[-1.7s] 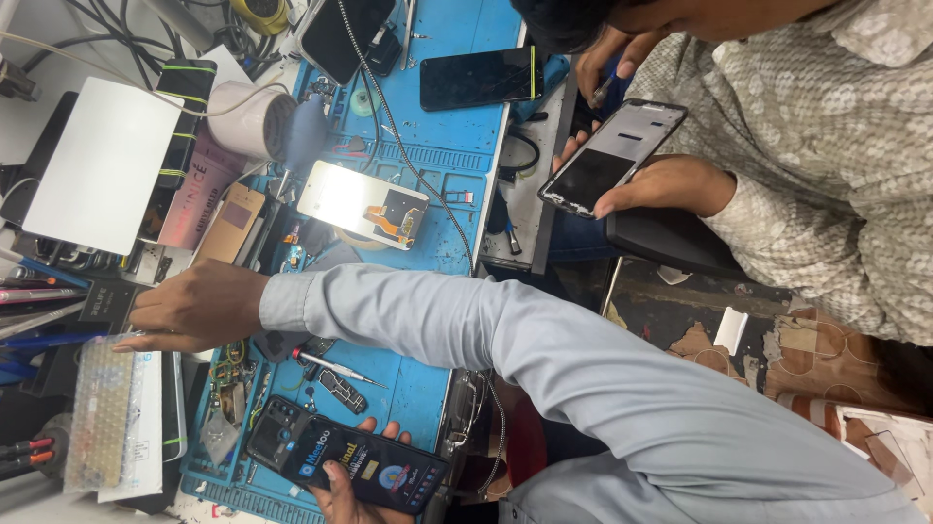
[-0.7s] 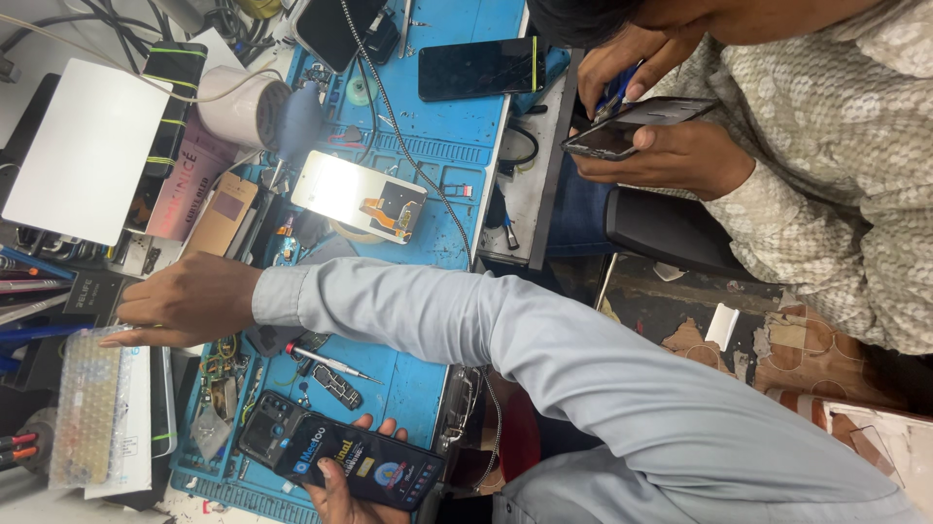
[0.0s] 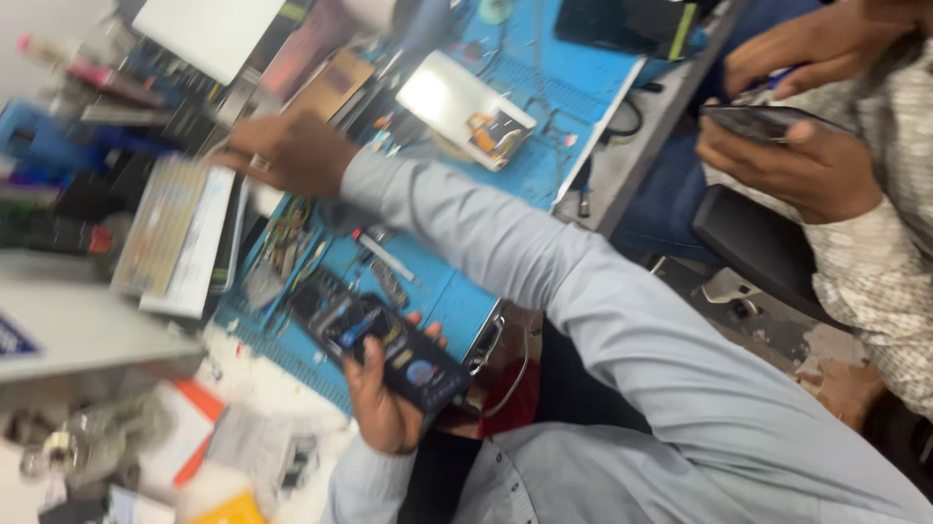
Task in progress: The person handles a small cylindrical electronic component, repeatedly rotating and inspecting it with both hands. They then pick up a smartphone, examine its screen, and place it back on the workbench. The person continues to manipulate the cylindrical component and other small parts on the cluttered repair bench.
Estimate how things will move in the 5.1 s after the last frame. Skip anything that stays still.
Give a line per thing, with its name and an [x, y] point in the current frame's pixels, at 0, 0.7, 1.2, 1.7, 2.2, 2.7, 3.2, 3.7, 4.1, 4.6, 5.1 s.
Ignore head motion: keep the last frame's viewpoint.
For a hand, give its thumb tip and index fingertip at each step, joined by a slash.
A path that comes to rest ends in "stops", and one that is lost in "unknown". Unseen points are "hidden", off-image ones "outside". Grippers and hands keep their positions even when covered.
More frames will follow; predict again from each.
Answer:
black smartphone with printed screen film: [394, 354] [414, 336] [408, 342] [416, 355] [412, 350] [392, 363] [421, 378] [433, 362] [417, 347] [403, 343] [395, 350]
left hand: [368, 342]/[369, 310] [389, 323]/[406, 292] [382, 330]/[399, 297] [389, 346]/[409, 315] [385, 336]/[401, 306] [366, 372]/[369, 317] [395, 391]/[381, 338] [401, 377]/[396, 321] [380, 354]/[382, 310] [361, 349]/[353, 311] [355, 356]/[347, 318]
right hand: [206, 168]/[236, 154] [686, 215]/[681, 195] [772, 70]/[768, 54] [740, 102]/[750, 95] [743, 124]/[762, 120] [650, 251]/[643, 269] [516, 365]/[515, 352] [515, 436]/[510, 417] [504, 413]/[504, 401] [506, 309]/[514, 297] [502, 309]/[515, 298]

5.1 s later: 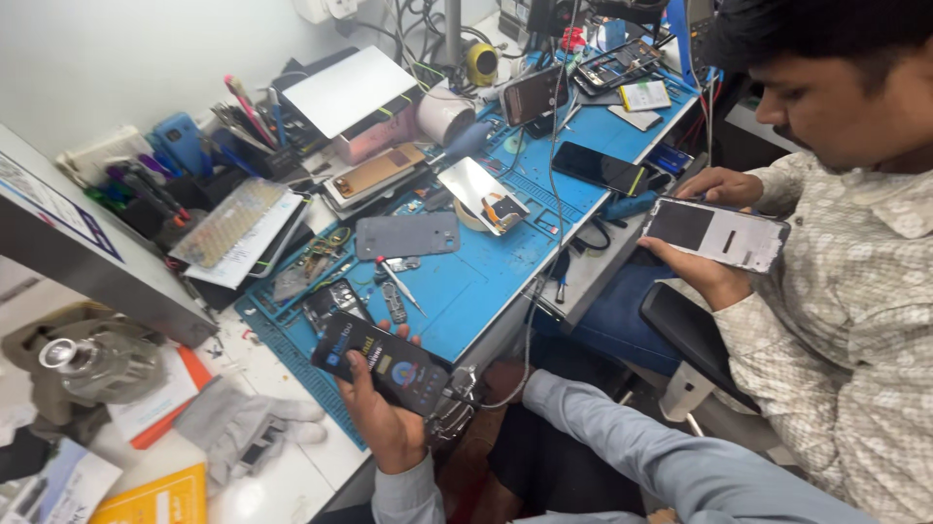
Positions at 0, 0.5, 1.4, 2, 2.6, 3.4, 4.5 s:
left hand: [350, 354]/[349, 329] [347, 362]/[346, 337] [344, 370]/[375, 326] [346, 373]/[377, 329] [336, 385]/[358, 340] [325, 391]/[343, 347] [327, 389]/[348, 344]
right hand: [475, 394]/[489, 387] [469, 400]/[487, 392] [643, 248]/[627, 242] [464, 384]/[462, 371] [468, 408]/[494, 398] [461, 404]/[474, 405] [460, 403]/[476, 401]

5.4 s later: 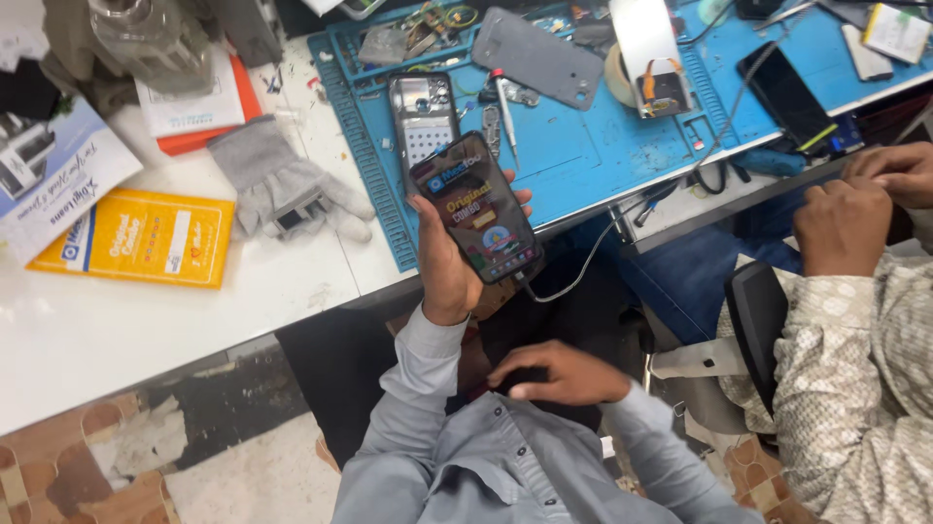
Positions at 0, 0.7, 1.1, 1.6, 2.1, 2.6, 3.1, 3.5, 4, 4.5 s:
black smartphone with printed screen film: [475, 208] [451, 207] [487, 217] [485, 234] [475, 249] [452, 285] [463, 305] [510, 354] [517, 408] [512, 437]
braided charging cable: [605, 233] [649, 209] [643, 233] [633, 243] [643, 245] [643, 245] [643, 245] [688, 268] [669, 305] [618, 327]
left hand: [411, 203]/[474, 159] [366, 190]/[429, 130] [413, 199]/[475, 142] [398, 229]/[486, 178] [397, 240]/[482, 199] [381, 289]/[432, 231] [398, 316]/[445, 254] [407, 301]/[475, 277] [526, 430]/[521, 409] [508, 454]/[534, 406]
right hand: [515, 391]/[502, 378] [518, 312]/[506, 301] [541, 312]/[524, 319] [547, 321]/[537, 316] [544, 362]/[530, 309] [528, 313]/[520, 283] [506, 336]/[501, 326] [559, 369]/[555, 346] [548, 415]/[539, 391] [563, 440]/[555, 395]

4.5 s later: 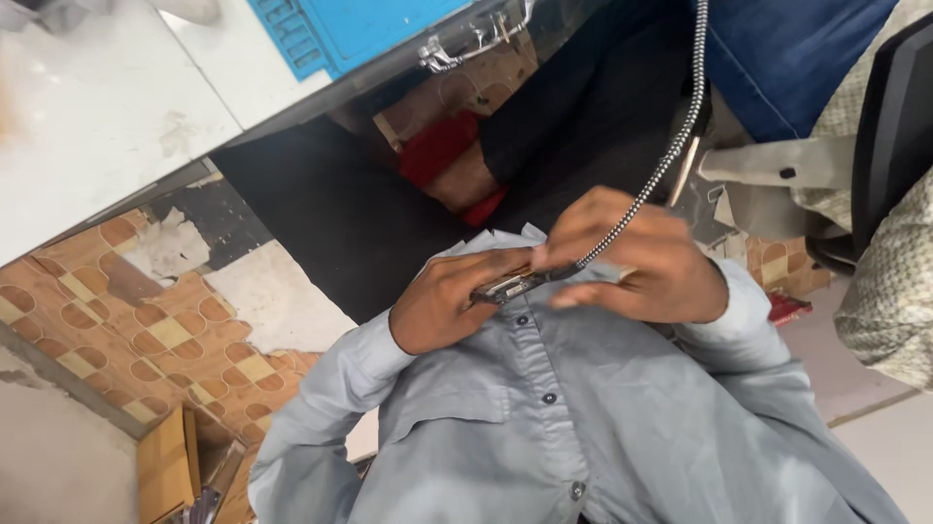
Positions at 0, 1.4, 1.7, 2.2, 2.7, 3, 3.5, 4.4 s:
black smartphone with printed screen film: [510, 284] [518, 311] [484, 299] [455, 242] [438, 235] [439, 241] [480, 307] [471, 320]
braided charging cable: [675, 148] [666, 117] [644, 57] hidden hidden hidden hidden hidden
left hand: [506, 299]/[538, 251] [531, 326]/[549, 272] [503, 291]/[522, 253] [480, 247]/[489, 207] [460, 239]/[465, 198] [462, 248]/[469, 209] [496, 316]/[500, 271] [506, 338]/[501, 285]
right hand: [569, 302]/[563, 249] [596, 183]/[606, 183] [558, 168]/[570, 162] unknown

